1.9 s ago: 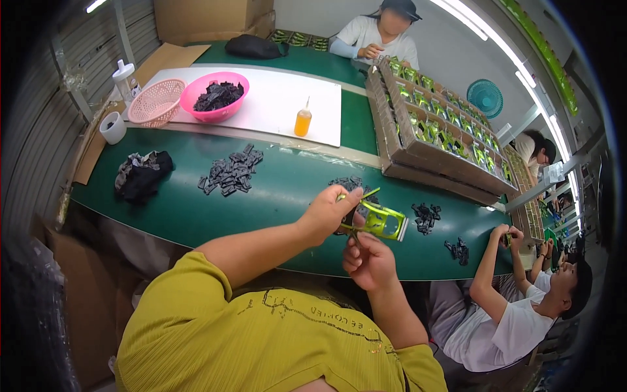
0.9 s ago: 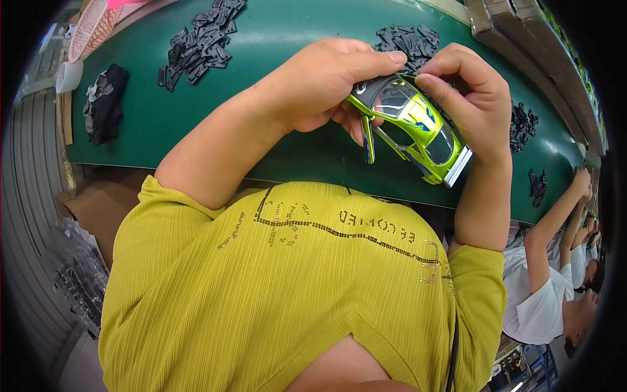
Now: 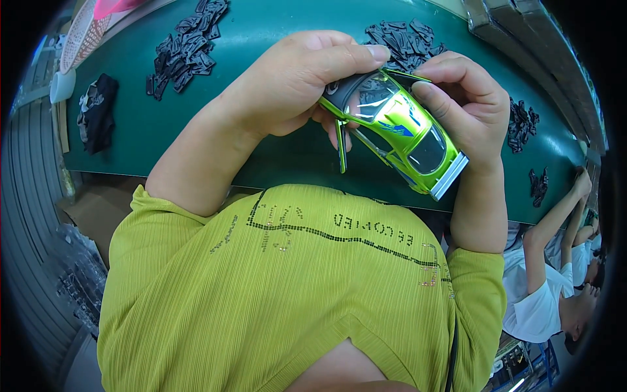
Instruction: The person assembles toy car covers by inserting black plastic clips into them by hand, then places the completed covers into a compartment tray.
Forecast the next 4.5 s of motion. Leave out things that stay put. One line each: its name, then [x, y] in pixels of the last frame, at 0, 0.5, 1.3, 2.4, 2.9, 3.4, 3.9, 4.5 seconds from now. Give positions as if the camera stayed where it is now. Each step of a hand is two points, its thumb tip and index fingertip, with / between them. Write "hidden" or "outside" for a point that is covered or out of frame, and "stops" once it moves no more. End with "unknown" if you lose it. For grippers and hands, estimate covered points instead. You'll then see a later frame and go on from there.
lime green toy car cover: [395, 124] [395, 145] [400, 128] [405, 112] [405, 128] [404, 133] [399, 37] [407, 30]
left hand: [378, 50]/[374, 80] [389, 71]/[380, 96] [389, 70]/[379, 90] [380, 52]/[383, 72] [383, 61]/[382, 81] [396, 71]/[383, 92] outside/[355, 21] [384, 54]/[366, 34]
right hand: [417, 91]/[419, 79] [404, 101]/[409, 91] [407, 93]/[412, 89] [414, 74]/[413, 63] [424, 85]/[422, 76] [409, 87]/[415, 82] [502, 57]/[497, 65] [410, 77]/[415, 71]

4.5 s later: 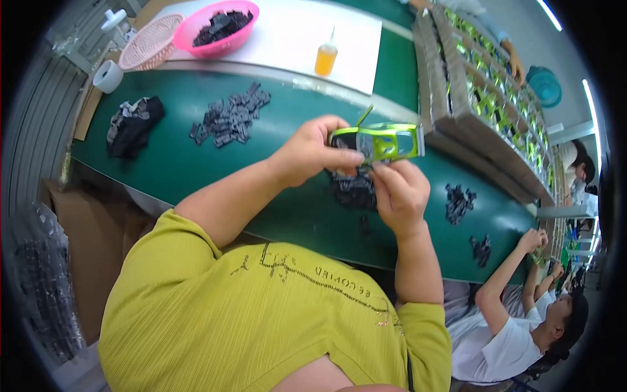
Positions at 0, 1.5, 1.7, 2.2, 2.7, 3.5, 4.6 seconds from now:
lime green toy car cover: [377, 142] [385, 153] [383, 148] [375, 156] [371, 159] [377, 159] [385, 171]
left hand: [361, 156]/[353, 143] [367, 178]/[360, 168] [360, 176]/[360, 170] [369, 167]/[362, 168] [371, 169]/[361, 172] [372, 174]/[365, 165] [359, 191]/[353, 182]
right hand: [375, 172]/[378, 168] [382, 171]/[371, 170] [382, 174]/[377, 165] [371, 184]/[376, 179] [373, 186]/[375, 181] [392, 181]/[376, 178] [378, 187]/[370, 188]

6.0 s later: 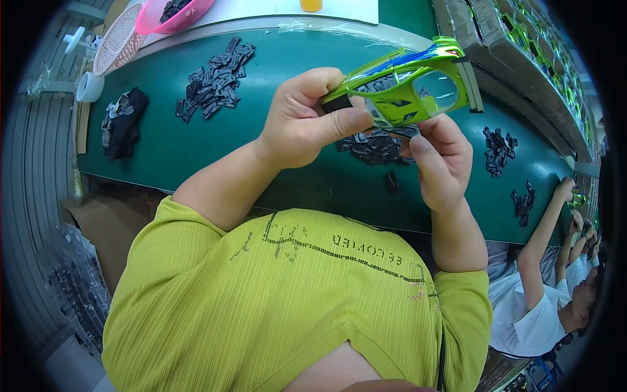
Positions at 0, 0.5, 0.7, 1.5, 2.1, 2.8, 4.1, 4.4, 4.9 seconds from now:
lime green toy car cover: [402, 88] [405, 84] [404, 84] [400, 89] [379, 87] [382, 99] [421, 65] [462, 97] [476, 117]
left hand: [368, 120]/[360, 114] [357, 116]/[357, 104] [363, 118]/[366, 106] [374, 119]/[364, 112] [367, 91]/[360, 95] [365, 91]/[361, 99] [422, 101]/[413, 90] [431, 124]/[432, 112] [432, 143]/[447, 131]
right hand: [413, 137]/[401, 113] [407, 147]/[407, 118] [404, 146]/[406, 118] [401, 135]/[412, 118] [408, 124]/[400, 116] [403, 139]/[393, 131] [423, 109]/[419, 94] [437, 133]/[440, 115] [444, 151]/[455, 133]

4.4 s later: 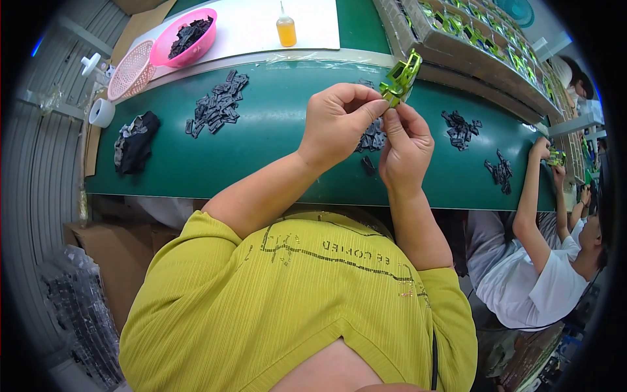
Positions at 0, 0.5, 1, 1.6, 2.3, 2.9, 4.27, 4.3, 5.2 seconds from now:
lime green toy car cover: [400, 80] [414, 90] [410, 103] [406, 105] [432, 93] [420, 94] [414, 90] [411, 94] [352, 91]
left hand: [381, 105]/[381, 98] [387, 121]/[395, 107] [391, 118]/[388, 118] [388, 129]/[390, 126] [400, 121]/[400, 112] [386, 122]/[392, 116] [386, 109]/[396, 106] [384, 109]/[395, 107] [340, 127]/[341, 82]
right hand: [389, 113]/[389, 99] [397, 124]/[402, 108] [389, 129]/[395, 125] [395, 135]/[397, 126] [410, 136]/[417, 126] [405, 137]/[412, 127] [391, 125]/[403, 119] [389, 124]/[400, 119] [356, 120]/[354, 109]

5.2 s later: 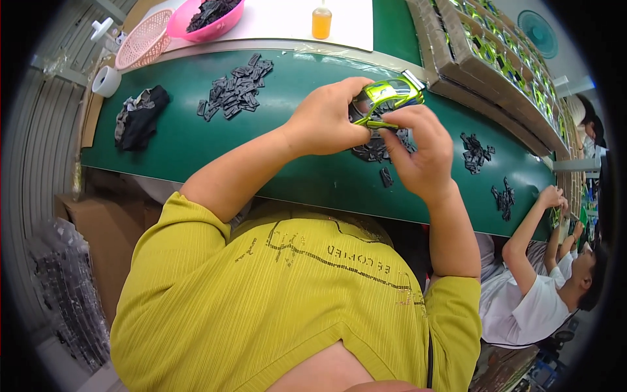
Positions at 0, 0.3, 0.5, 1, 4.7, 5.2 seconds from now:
lime green toy car cover: [386, 100] [377, 90] [380, 107] [392, 115] [179, 78] [179, 78]
left hand: [366, 133]/[374, 86] [357, 119]/[358, 74] [357, 126]/[373, 84] [358, 126]/[379, 85] [372, 141]/[380, 123] [407, 156]/[413, 148]
right hand: [386, 131]/[388, 120] [375, 130]/[381, 124] [373, 133]/[374, 129] [383, 124]/[370, 131] unknown

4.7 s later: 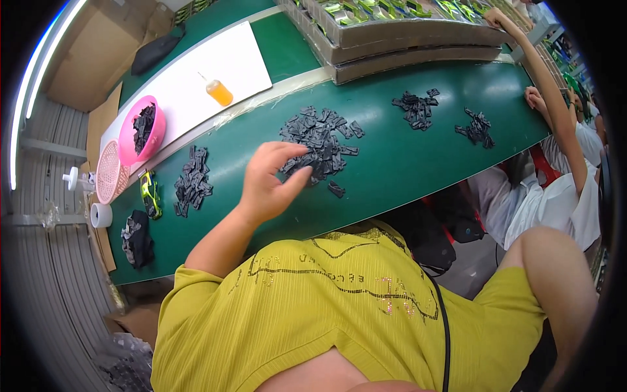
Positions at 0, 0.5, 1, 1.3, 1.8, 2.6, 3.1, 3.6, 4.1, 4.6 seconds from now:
lime green toy car cover: hidden [446, 6] [446, 6] hidden hidden [396, 179] [404, 162] [398, 166] [398, 162] [403, 174]
black plastic clip: hidden hidden hidden hidden hidden hidden hidden hidden [432, 142] [420, 151]
left hand: [303, 170]/[300, 152] [343, 163]/[343, 153] [334, 162]/[336, 155] [333, 163]/[335, 156] [335, 162]/[338, 154] [391, 188]/[397, 155] [388, 177]/[395, 169] [378, 155]/[386, 137] [385, 163]/[385, 150] [389, 160]/[400, 145]

